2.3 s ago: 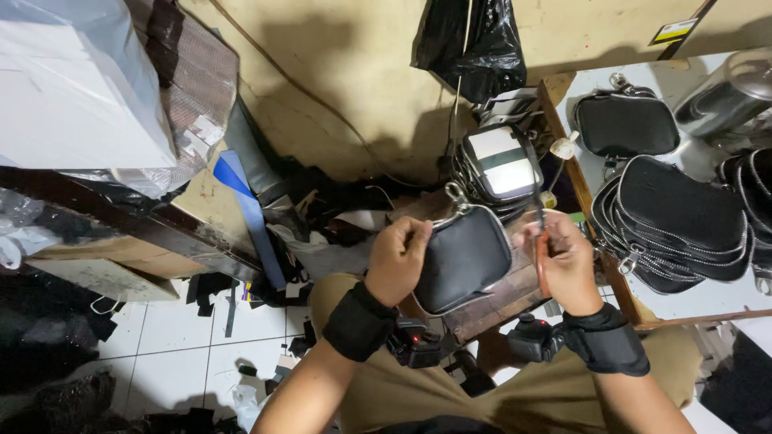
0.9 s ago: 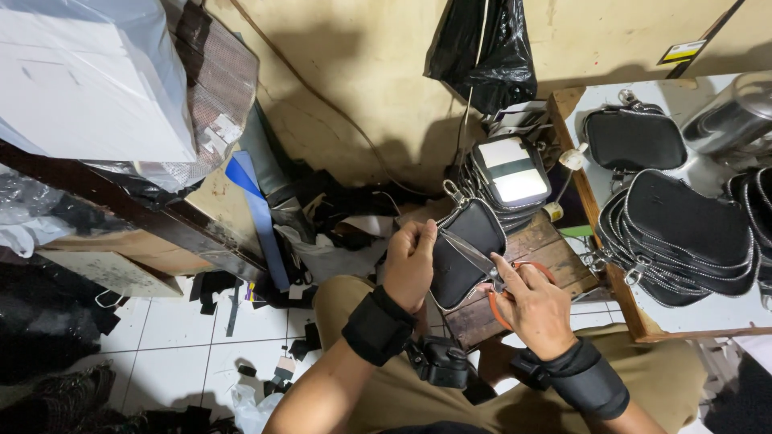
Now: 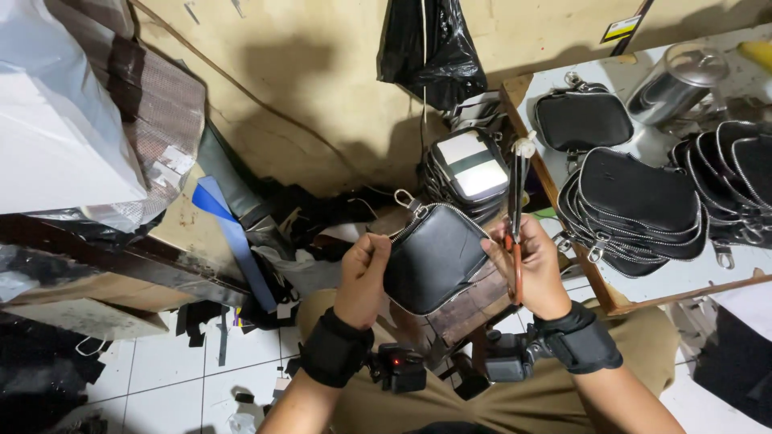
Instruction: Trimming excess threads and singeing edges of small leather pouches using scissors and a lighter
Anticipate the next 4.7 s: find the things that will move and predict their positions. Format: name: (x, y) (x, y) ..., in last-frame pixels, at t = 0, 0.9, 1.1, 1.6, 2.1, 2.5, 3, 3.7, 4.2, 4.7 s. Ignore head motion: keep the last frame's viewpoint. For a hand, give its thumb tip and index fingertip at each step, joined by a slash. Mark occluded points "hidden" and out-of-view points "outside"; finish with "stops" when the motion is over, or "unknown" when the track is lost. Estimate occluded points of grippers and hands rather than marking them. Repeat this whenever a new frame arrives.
black leather pouch with white striped back: (434, 258) (437, 243) (446, 235) (420, 232) (379, 208) (391, 246) (404, 245) (402, 239) stops
orange-handled scissors: (515, 235) (528, 221) (538, 214) (532, 224) (506, 237) (485, 245) (481, 271) (481, 294) stops
black leather pouch with white striped back: (638, 192) (638, 192) (638, 192) (638, 192) (638, 192) (638, 192) (638, 192) (638, 192) (648, 191) (532, 204)
left hand: (381, 234)/(387, 257) (394, 239)/(384, 233) (382, 248)/(390, 223) (394, 237)/(394, 237) (364, 215)/(328, 207) (398, 262)/(371, 257) (403, 259)/(381, 242) (410, 255)/(403, 245) (423, 264)/(421, 256) (432, 266)/(414, 229)
right hand: (482, 238)/(498, 227) (492, 232)/(506, 220) (498, 224)/(512, 212) (502, 223)/(503, 220) (480, 251)/(488, 239) (475, 268)/(478, 248) (481, 284)/(484, 262) (535, 215)/(550, 204) (589, 193)/(595, 196) (611, 195)/(613, 202)

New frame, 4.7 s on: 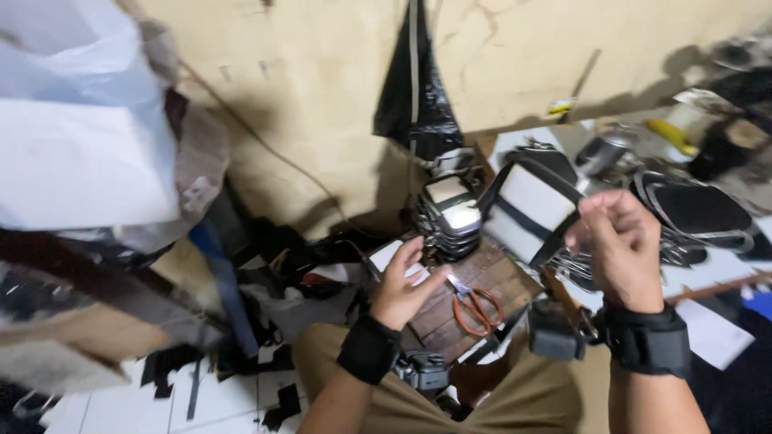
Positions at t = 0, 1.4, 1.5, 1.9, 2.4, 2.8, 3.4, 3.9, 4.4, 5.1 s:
black leather pouch with white striped back: (531, 211) (489, 248) (489, 247) (494, 246) (485, 248) (480, 254) (479, 257) (476, 259) stops
left hand: (444, 271)/(424, 243) (463, 281)/(474, 262) (469, 281)/(477, 265) (470, 277)/(473, 260) (473, 273)/(481, 264) (462, 264)/(468, 262) (459, 263)/(466, 264) (458, 263)/(460, 269) (452, 262)/(456, 272) (438, 257)/(435, 266)
right hand: (587, 203)/(588, 209) (486, 265)/(478, 260) (486, 266)/(478, 259) (490, 264)/(484, 270) (479, 263)/(477, 270) (480, 262)/(473, 262) (481, 266)/(473, 266) (476, 267)/(472, 268) (479, 269)/(474, 256) (494, 243)/(503, 232)

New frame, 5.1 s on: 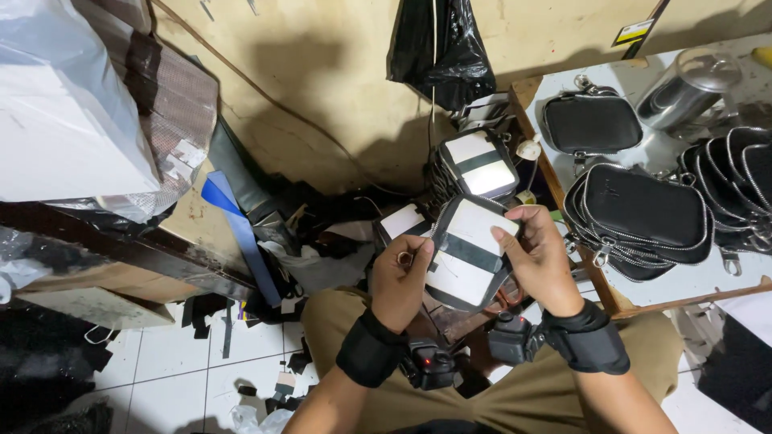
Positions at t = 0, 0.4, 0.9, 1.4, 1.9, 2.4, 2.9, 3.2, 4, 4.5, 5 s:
left hand: (430, 246)/(428, 255) (433, 251)/(427, 253) (439, 247)/(435, 255) stops
right hand: (502, 230)/(514, 218) (515, 221)/(521, 217) (455, 262)/(463, 262) (463, 261)/(461, 259) (458, 261)/(455, 262) (464, 259)/(458, 261) (459, 264)/(458, 264) (463, 262)/(462, 267) (462, 277)/(460, 259) (466, 271)/(461, 264) (456, 267)/(455, 260)

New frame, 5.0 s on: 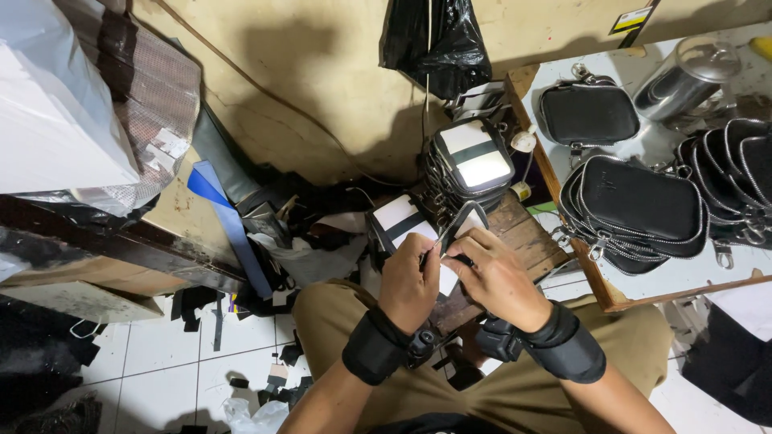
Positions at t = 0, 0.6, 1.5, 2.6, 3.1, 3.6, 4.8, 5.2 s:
black leather pouch with white striped back: (457, 245) (458, 245) (466, 260) (465, 255) (462, 249) stops
left hand: (437, 248)/(432, 252) (436, 247)/(433, 255) (447, 251)/(442, 255) (442, 249)/(434, 267) stops
right hand: (451, 263)/(450, 255) (461, 265)/(448, 260) (458, 264)/(448, 263) (472, 270)/(456, 266) (465, 269)/(457, 264) stops

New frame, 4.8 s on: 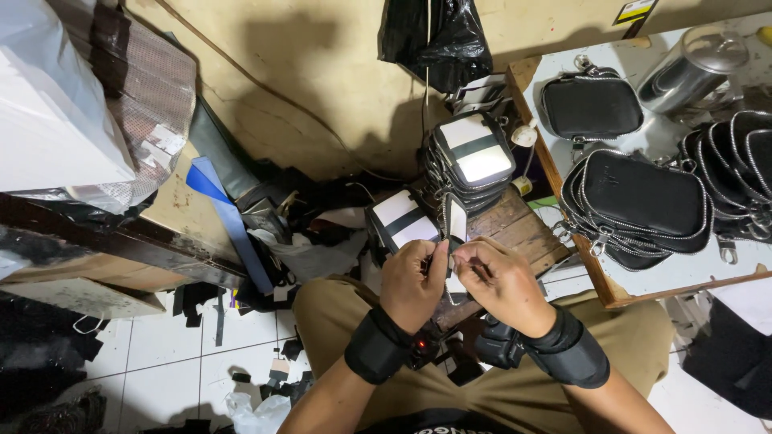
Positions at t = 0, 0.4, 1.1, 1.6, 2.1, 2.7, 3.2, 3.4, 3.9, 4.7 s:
right hand: (461, 262)/(459, 263) (462, 262)/(457, 263) (461, 261)/(459, 258) (461, 264)/(459, 265) (470, 280)/(466, 271) (455, 263)/(456, 260) (464, 269)/(457, 266) (467, 275)/(460, 269) (469, 270)/(458, 277) (455, 265)/(451, 264)

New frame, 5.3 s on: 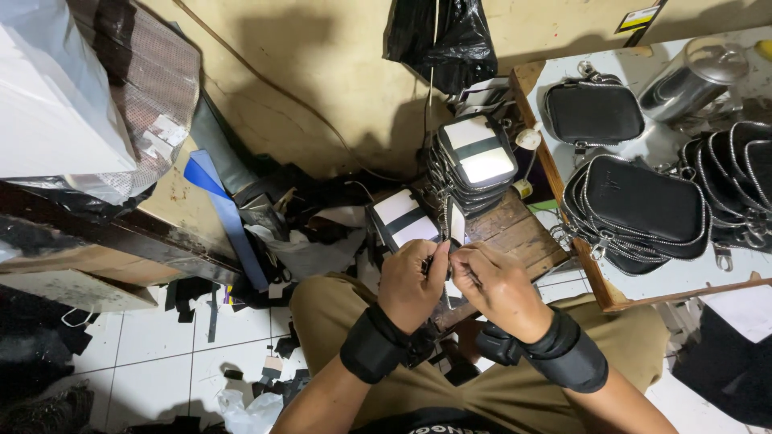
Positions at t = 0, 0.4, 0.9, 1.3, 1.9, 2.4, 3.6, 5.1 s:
black leather pouch with white striped back: (455, 250) (452, 248) (452, 246) (449, 247) (447, 273) (449, 264) (434, 254) (428, 249)
left hand: (446, 244)/(438, 263) (446, 244)/(436, 263) (445, 246)/(437, 264) (436, 240)/(431, 266) (411, 229)/(413, 232) (428, 261)/(421, 250) (420, 244)/(410, 240) (410, 242)/(401, 225)
right hand: (456, 263)/(452, 264) (456, 263)/(457, 264) (459, 259)/(459, 262) (459, 257)/(457, 256) (478, 254)/(471, 252) (492, 217)/(481, 226) (484, 286)/(482, 266) (469, 282)/(472, 244)

